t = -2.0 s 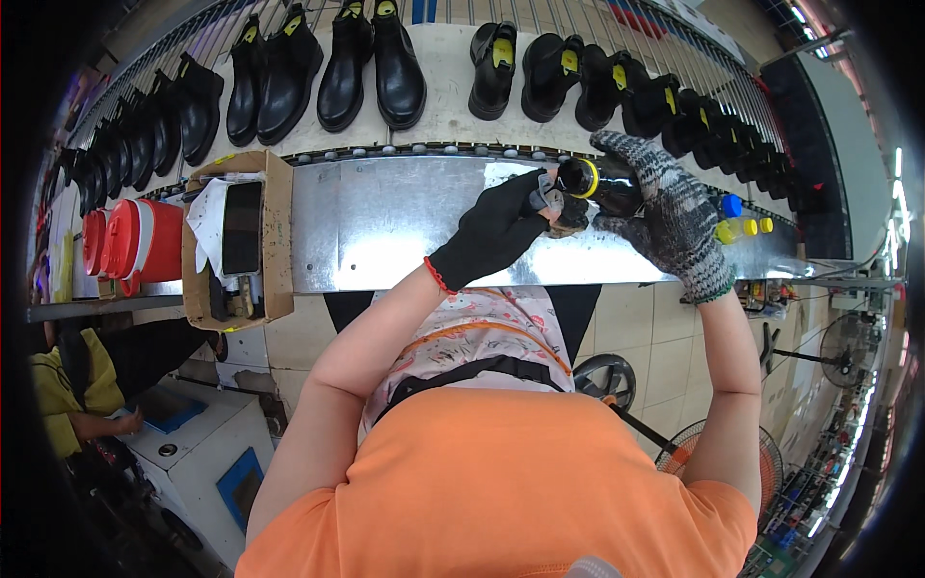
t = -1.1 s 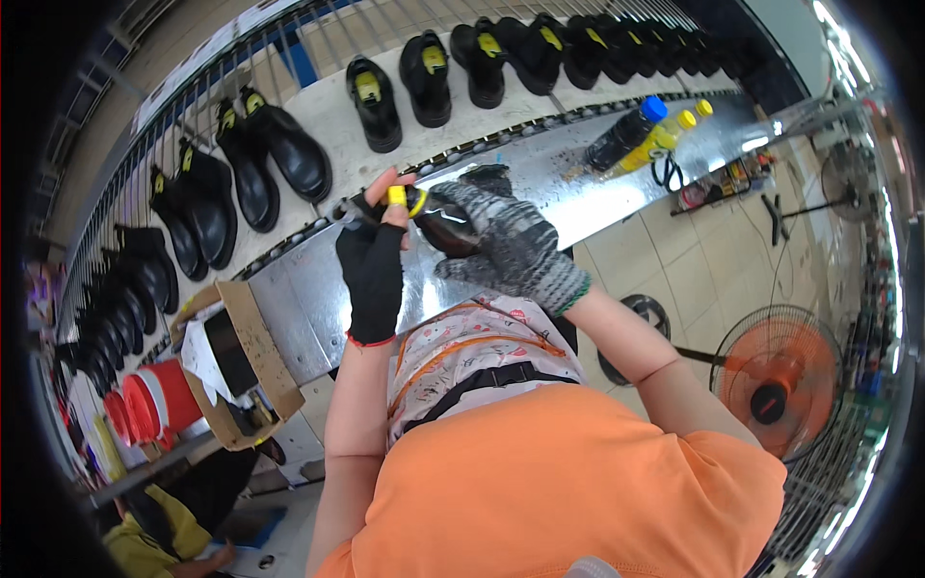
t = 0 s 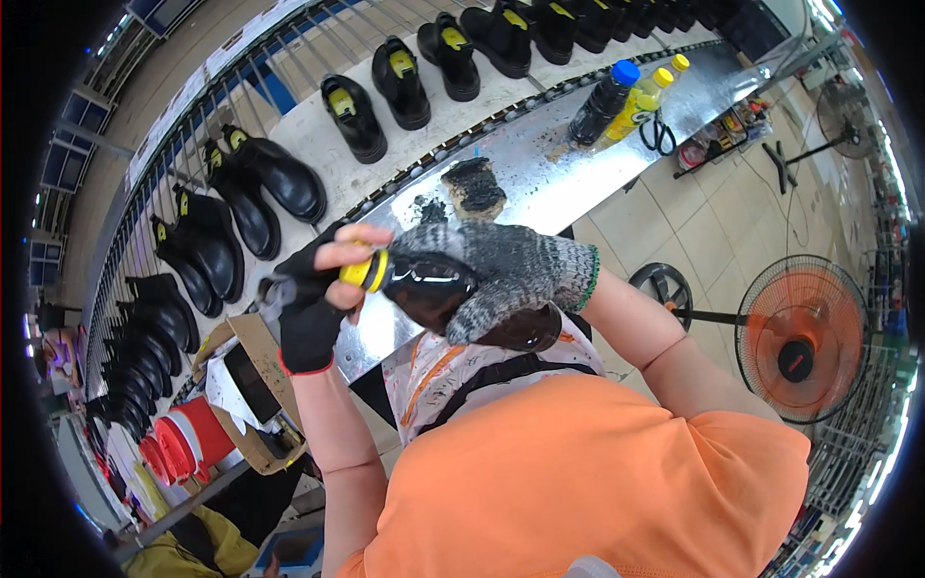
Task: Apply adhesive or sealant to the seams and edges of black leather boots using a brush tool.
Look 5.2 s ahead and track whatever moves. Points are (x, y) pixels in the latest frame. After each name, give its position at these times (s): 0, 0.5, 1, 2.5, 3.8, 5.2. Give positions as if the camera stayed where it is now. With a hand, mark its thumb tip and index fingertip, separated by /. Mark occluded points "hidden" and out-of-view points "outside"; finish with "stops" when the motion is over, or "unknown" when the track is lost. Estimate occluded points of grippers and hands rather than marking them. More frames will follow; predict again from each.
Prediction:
dark liquid bottle: (460, 296) (443, 284) (555, 131) stops
yellow bottle cap: (356, 270) (373, 246) (585, 87) (588, 98) stops
syringe brush applicator: (276, 293) (302, 259) (265, 323) (435, 206) (479, 204) (551, 142)
clear syringe plunger: hidden hidden (425, 268) (462, 208) (496, 216) (491, 231)
left hand: (348, 285)/(364, 242) (360, 241)/(380, 209) (296, 296)/(294, 268) (436, 221)/(428, 228) (463, 205)/(466, 188) (443, 331)/(421, 290)
right hand: (448, 331)/(393, 245) (451, 309)/(410, 219) (554, 118)/(593, 90) (488, 212)/(469, 184) (512, 227)/(505, 195) (519, 177)/(500, 144)

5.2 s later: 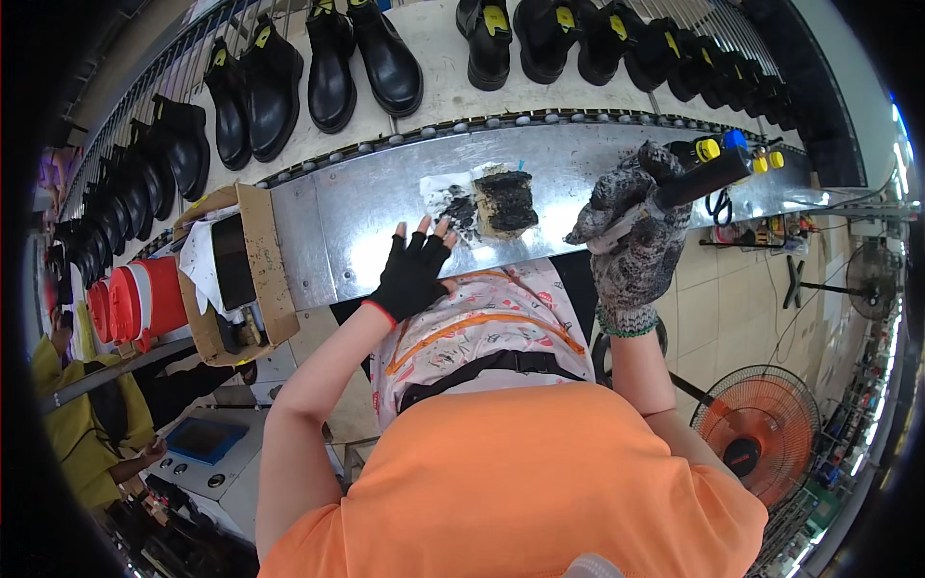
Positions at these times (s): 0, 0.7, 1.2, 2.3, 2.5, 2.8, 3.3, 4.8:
syringe brush applicator: (698, 179) (727, 163) (722, 157) (704, 158) (642, 164) (559, 233) (535, 215) (532, 224)
clear syringe plunger: (622, 228) (646, 205) (651, 201) hidden hidden hidden (550, 247) hidden
left hand: (456, 287)/(453, 237) (519, 229)/(497, 186) (546, 264)/(564, 233) (458, 189)/(473, 187) (455, 182)/(465, 181) (473, 168)/(459, 146) (479, 164)/(473, 164) (473, 151)/(476, 153)
right hand: (662, 193)/(643, 150) (686, 185)/(672, 138) (685, 193)/(671, 137) (673, 188)/(646, 160) (623, 198)/(606, 187) (553, 259)/(554, 258) (530, 245)/(547, 231) (521, 257)/(530, 247)

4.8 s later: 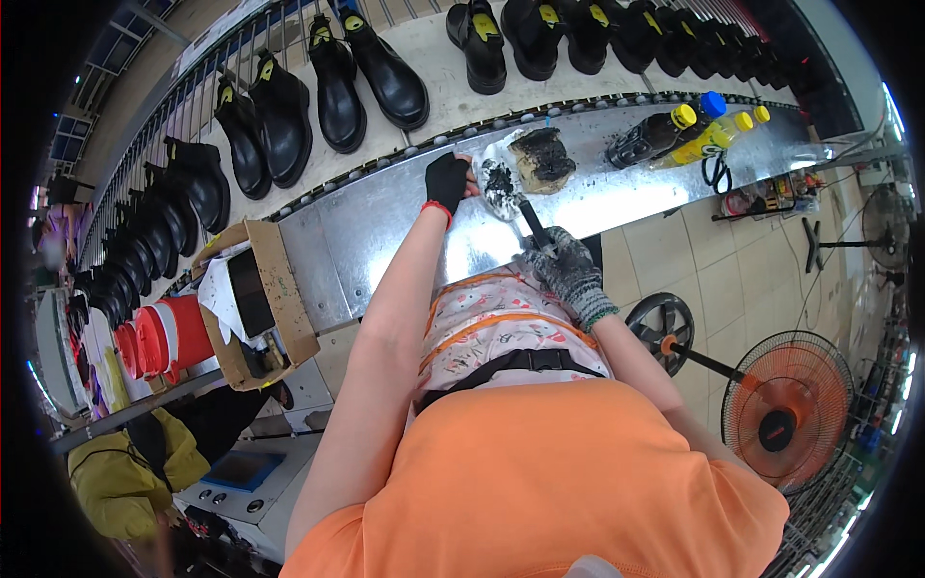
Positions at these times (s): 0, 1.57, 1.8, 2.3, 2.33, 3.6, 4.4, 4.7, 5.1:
syringe brush applicator: (532, 221) (547, 214) (536, 204) (562, 208) (563, 210) (459, 172) (433, 174) (418, 195) (429, 220)
clear syringe plunger: hidden hidden hidden (571, 264) (573, 266) (544, 223) (506, 218) (480, 233) (487, 244)
black leather ankle boot: (390, 75) (397, 218) (397, 225) (395, 236) (394, 236) (348, 233) (331, 226) (333, 219) (338, 214)
left hand: (466, 159)/(470, 160) (407, 228)/(378, 208) (332, 207)/(345, 180) (340, 122)/(390, 163) (335, 125)/(388, 165) (266, 257)/(375, 233) (238, 221)/(336, 211) (228, 206)/(307, 200) (225, 197)/(291, 188)
right hand: (526, 254)/(534, 243) (539, 244)/(544, 235) (530, 233)/(545, 208) (569, 226)/(567, 209) (568, 227)/(567, 210) (558, 228)/(493, 198) (512, 232)/(470, 201) (479, 236)/(447, 217) (476, 230)/(455, 232)

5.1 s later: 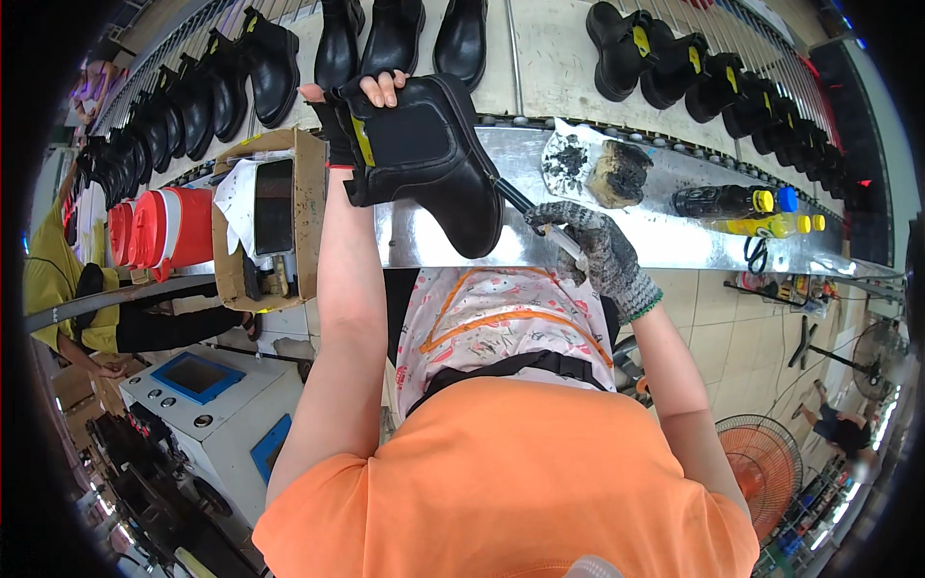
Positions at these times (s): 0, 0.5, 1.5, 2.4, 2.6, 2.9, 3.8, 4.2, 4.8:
syringe brush applicator: (516, 198) (524, 216) (562, 201) (595, 211) (642, 201) (648, 222) (539, 163) (544, 183) (555, 257)
clear syringe plunger: (565, 244) (570, 257) (595, 240) (600, 246) (622, 268) (628, 285) (568, 217) (578, 236) (600, 302)
black leather ankle boot: (426, 156) (421, 158) (441, 167) (489, 210) stops
left hand: (292, 93)/(375, 109) (289, 98)/(358, 99) (370, 120)/(350, 118) (467, 257)/(416, 196) (462, 270)/(426, 219) (474, 281)/(450, 233) (475, 287)/(445, 233) (476, 287)/(446, 232) (478, 276)/(454, 232)
right hand: (564, 227)/(534, 219) (569, 242)/(543, 234) (628, 208)/(584, 208) (610, 223)/(603, 196) (630, 232)/(642, 213) (641, 251)/(652, 231) (561, 226)/(553, 182) (569, 235)/(559, 202) (609, 279)/(579, 273)

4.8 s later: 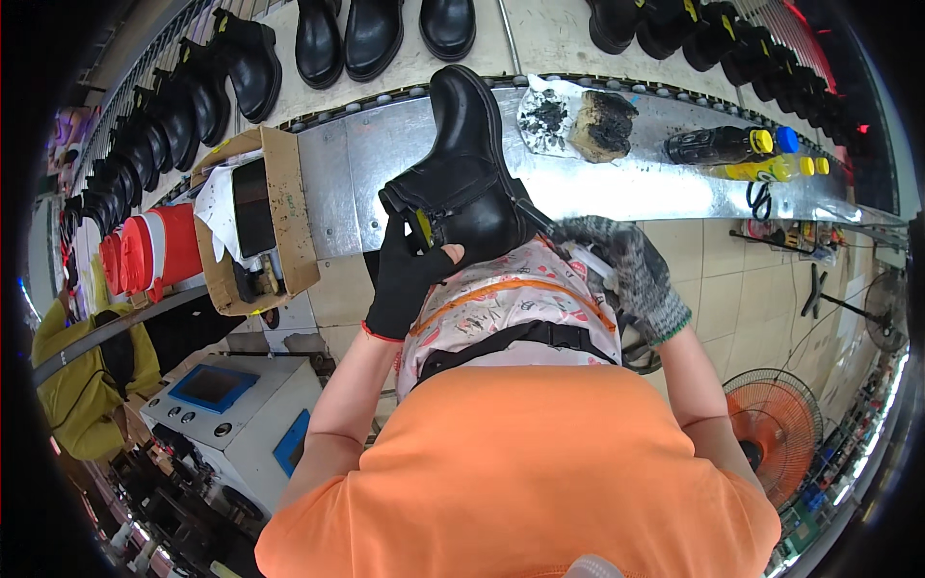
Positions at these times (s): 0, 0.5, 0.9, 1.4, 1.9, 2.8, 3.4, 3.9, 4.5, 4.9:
syringe brush applicator: (535, 218) (565, 239) (613, 190) (601, 166) (431, 41) (482, 27) hidden hidden hidden hidden
clear syringe plunger: (590, 262) (606, 305) (624, 270) hidden hidden hidden hidden hidden hidden hidden
black leather ankle boot: (462, 176) (462, 165) (451, 166) (424, 152) (417, 139) (435, 118) (414, 97) (461, 143) (446, 124) (450, 134)
left hand: (457, 248)/(430, 206) (450, 213)/(440, 186) (430, 220)/(425, 184) (354, 130)/(355, 81) (292, 145)/(294, 141) (506, 227)/(482, 224) (519, 179)/(490, 115) (427, 110)/(421, 83) (473, 170)/(439, 157) (402, 108)/(405, 110)
right hand: (595, 235)/(565, 233) (601, 313)/(585, 273) (625, 231)/(621, 213) (601, 202)/(594, 183) (405, 112)/(423, 71) (436, 73)/(461, 53) (436, 82)/(457, 56) (446, 76)/(461, 56) (435, 75)/(460, 55) (436, 77)/(458, 56)

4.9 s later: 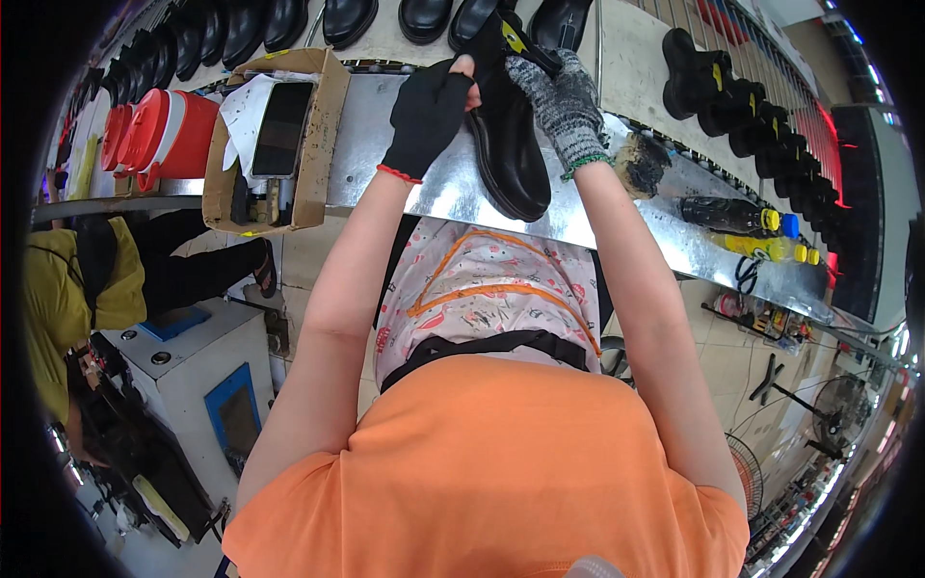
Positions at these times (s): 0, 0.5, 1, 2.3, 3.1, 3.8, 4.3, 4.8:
black leather ankle boot: (504, 127) (502, 103) (506, 112) (501, 114) (503, 110) (508, 118) (489, 144) (470, 175)
white cloth: (243, 118) (243, 118) (246, 113) (471, 155) (486, 161) (272, 148) (255, 158) (255, 158)
left hand: (477, 85)/(476, 89) (502, 183)/(511, 162) (251, 131)/(225, 139) (484, 185)/(484, 180) (490, 203)/(499, 198) (277, 124)/(254, 113) (437, 43)/(451, 56) (405, 208)/(389, 163)
right hand: (515, 70)/(538, 60) (532, 64)/(551, 56) (533, 65)/(554, 54) (518, 69)/(544, 61) (519, 69)/(548, 63) (519, 71)/(549, 62) (624, 213)/(635, 194) (619, 224)/(630, 215)

